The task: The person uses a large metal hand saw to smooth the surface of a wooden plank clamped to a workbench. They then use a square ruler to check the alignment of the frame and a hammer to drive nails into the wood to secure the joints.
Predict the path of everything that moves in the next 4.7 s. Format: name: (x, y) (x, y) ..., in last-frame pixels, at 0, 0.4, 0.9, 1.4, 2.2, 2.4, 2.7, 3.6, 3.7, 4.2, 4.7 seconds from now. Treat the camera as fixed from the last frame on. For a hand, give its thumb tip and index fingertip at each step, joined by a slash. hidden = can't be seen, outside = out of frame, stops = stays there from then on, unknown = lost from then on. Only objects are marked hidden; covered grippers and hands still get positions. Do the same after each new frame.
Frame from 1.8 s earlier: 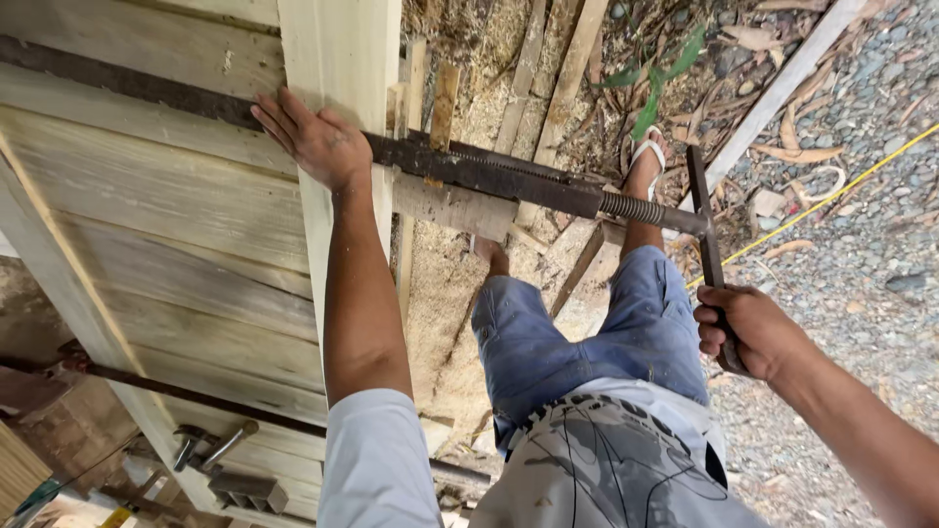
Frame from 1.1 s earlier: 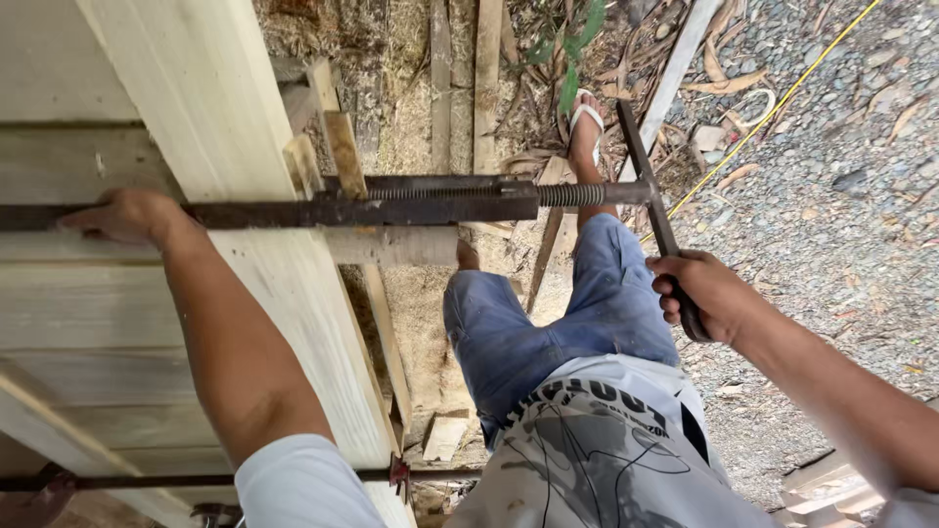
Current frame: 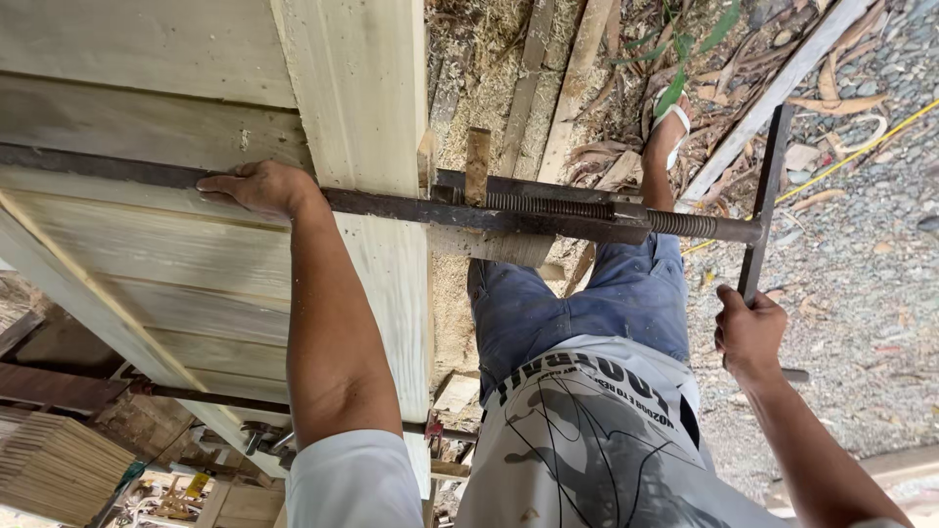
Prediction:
metal crank handle and screw of the large bar clamp: (759, 232) (763, 217) (765, 230) (782, 241) (802, 286) (817, 278) (807, 265) (813, 245) (819, 255) (811, 226) (821, 213)
left hand: (224, 177)/(199, 174) (220, 187)/(190, 191) (211, 197)/(191, 190) (224, 175)/(187, 187) (246, 190)/(202, 197) (246, 189)/(197, 194) (258, 178)/(210, 185) (337, 85)/(285, 92) (341, 82)/(293, 91) (333, 73)/(284, 79) (326, 66)/(279, 75)
right hand: (719, 286)/(720, 303) (701, 258)/(704, 274) (694, 233)/(685, 244) (694, 232)/(686, 210) (710, 253)/(720, 267) (714, 237)/(730, 250) (706, 222)/(720, 236) (733, 209)/(745, 228) (744, 215)/(760, 223) (839, 111)/(829, 138) (915, 101)/(904, 130)

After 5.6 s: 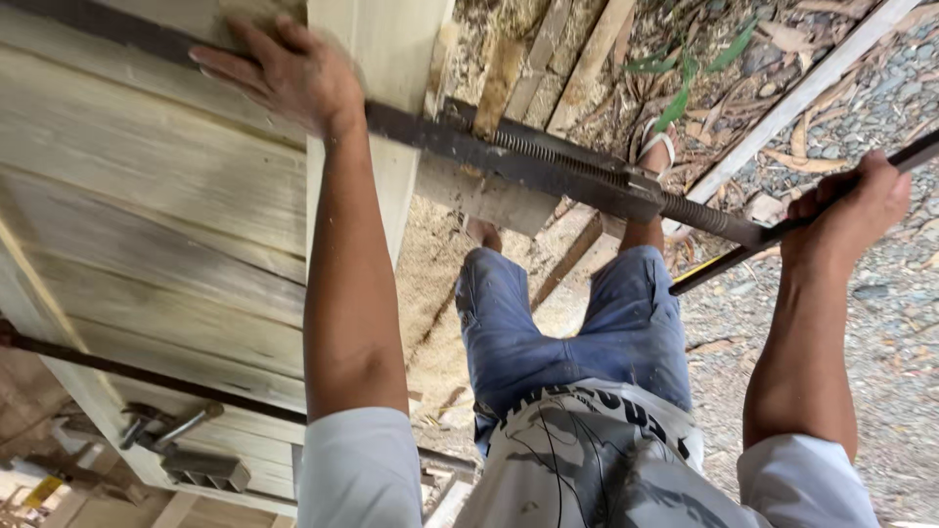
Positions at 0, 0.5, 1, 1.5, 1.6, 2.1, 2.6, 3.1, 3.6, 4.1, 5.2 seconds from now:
metal crank handle and screw of the large bar clamp: (769, 238) (762, 260) (758, 272) (766, 248) (764, 244) (767, 219) (751, 265) (745, 234) (762, 239) (746, 238) (744, 295)
left hand: (276, 34)/(221, 29) (452, 43)/(471, 13) (466, 51)/(467, 62) (473, 55)/(472, 65) (475, 57)/(474, 70) (465, 53)/(459, 67) (458, 58)/(453, 72) (463, 67)/(452, 83) (463, 56)/(449, 78) (475, 49)/(463, 64) (445, 93)/(432, 111)
right hand: (871, 172)/(865, 188) (861, 177)/(859, 183) (857, 177)/(853, 186) outside/(930, 143) outside/(927, 141) outside/(921, 247) (893, 303)/(861, 324) (899, 284)/(868, 288) (844, 357)/(812, 357) (696, 338)/(671, 314) (678, 205)/(679, 230)

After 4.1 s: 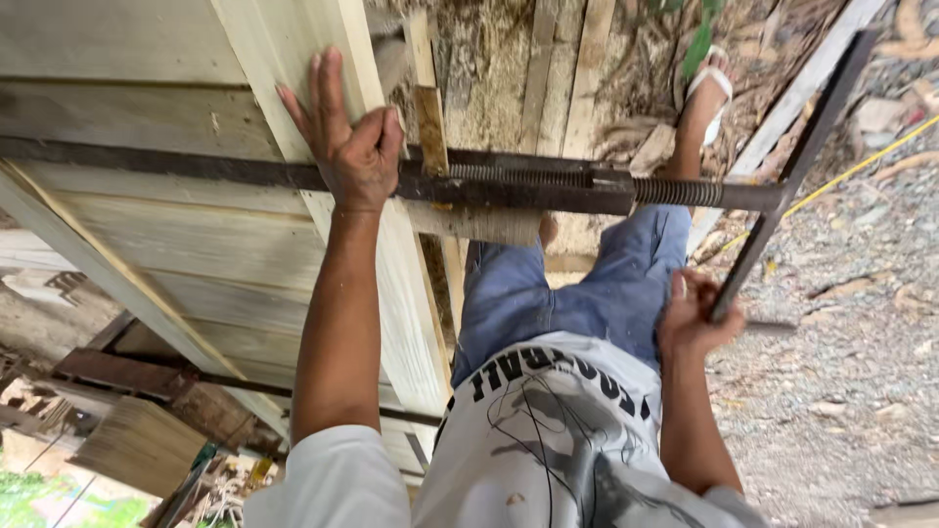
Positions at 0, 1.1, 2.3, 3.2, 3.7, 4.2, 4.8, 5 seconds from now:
metal crank handle and screw of the large bar clamp: (781, 198) (807, 258) (767, 272) (787, 240) (790, 247) (793, 255) (787, 232) (785, 227)
left hand: (398, 130)/(396, 143) (388, 173)/(387, 188) (407, 168)/(405, 178) (383, 164)/(385, 171) (392, 154)/(390, 163) (391, 157)/(387, 162) (386, 153)/(402, 160) (385, 158)/(402, 163)
right hand: (747, 323)/(710, 302) (701, 173)/(710, 201) (871, 101)/(876, 130) (887, 72)/(884, 107) unknown

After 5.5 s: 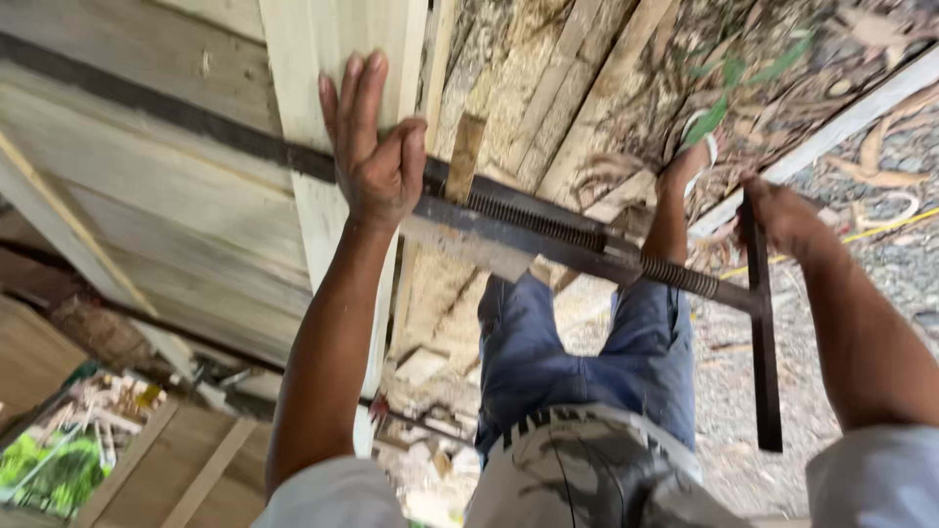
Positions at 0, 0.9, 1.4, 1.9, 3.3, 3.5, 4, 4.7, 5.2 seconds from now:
metal crank handle and screw of the large bar clamp: (760, 304) (764, 289) (764, 275) (766, 291) (735, 278) (722, 271) (729, 264) (716, 273) (731, 263)
left hand: (416, 136)/(426, 138) (442, 124)/(448, 131) (418, 133)/(423, 136) (417, 132)/(425, 135) (545, 200)/(558, 187) (537, 195)/(552, 184) (540, 198)/(552, 186) (553, 198)/(556, 182) (549, 202)/(556, 192)
right hand: (755, 183)/(749, 214) (686, 272)/(684, 270) (733, 409)/(780, 384) (805, 112)/(842, 95) (749, 216)/(792, 202) (742, 215)/(784, 200) (705, 217)/(725, 211) (687, 412)/(722, 358) (883, 163)/(871, 120)

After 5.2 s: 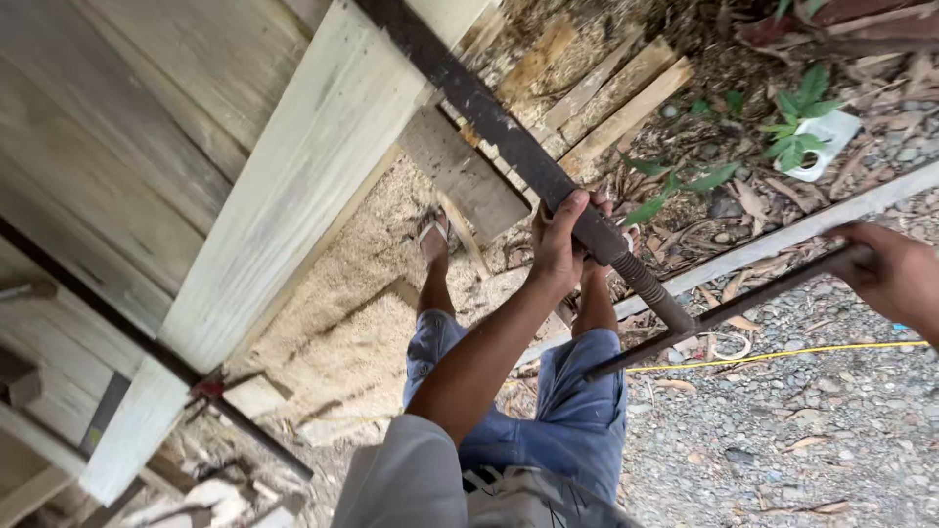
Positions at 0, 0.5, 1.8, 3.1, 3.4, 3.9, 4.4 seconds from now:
metal crank handle and screw of the large bar clamp: (690, 327) (692, 334) (687, 325) (673, 270) (677, 271) (674, 333) (676, 335)
left hand: (581, 197)/(586, 195) (588, 202)/(593, 196) (588, 178)/(591, 172) (648, 296)/(628, 285) (641, 303)/(640, 309) (594, 380)/(609, 346) (713, 378)/(726, 375)
right hand: (830, 265)/(828, 228) (589, 324)/(607, 303) (780, 425)/(765, 364) (814, 192)/(831, 179) (781, 192)/(803, 172) (710, 226)/(716, 218) (649, 343)/(648, 332)

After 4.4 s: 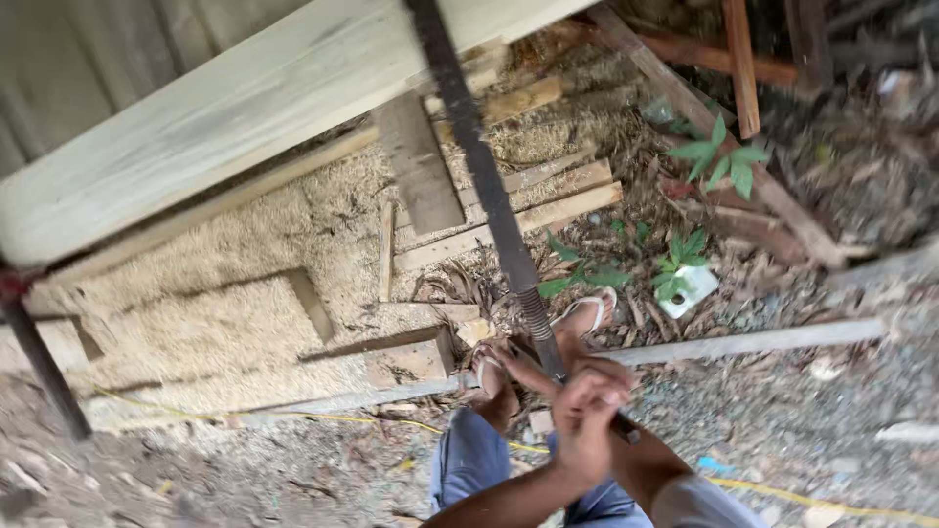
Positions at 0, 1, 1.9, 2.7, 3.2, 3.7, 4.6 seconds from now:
metal crank handle and screw of the large bar clamp: (560, 384) (617, 343) (608, 340) (615, 343) (617, 353) (615, 333) (567, 367)
left hand: (598, 400)/(607, 401) (535, 320)/(548, 344) (533, 403)/(576, 427) (559, 335)/(570, 337) (594, 304)/(600, 305) (598, 317)/(597, 327) (511, 385)/(502, 387)
right hand: (525, 401)/(526, 393) (682, 357)/(685, 350) (623, 335)/(619, 311) (672, 387)/(659, 374) (654, 428)/(684, 416) (665, 379)/(690, 371) (657, 321)/(670, 311)

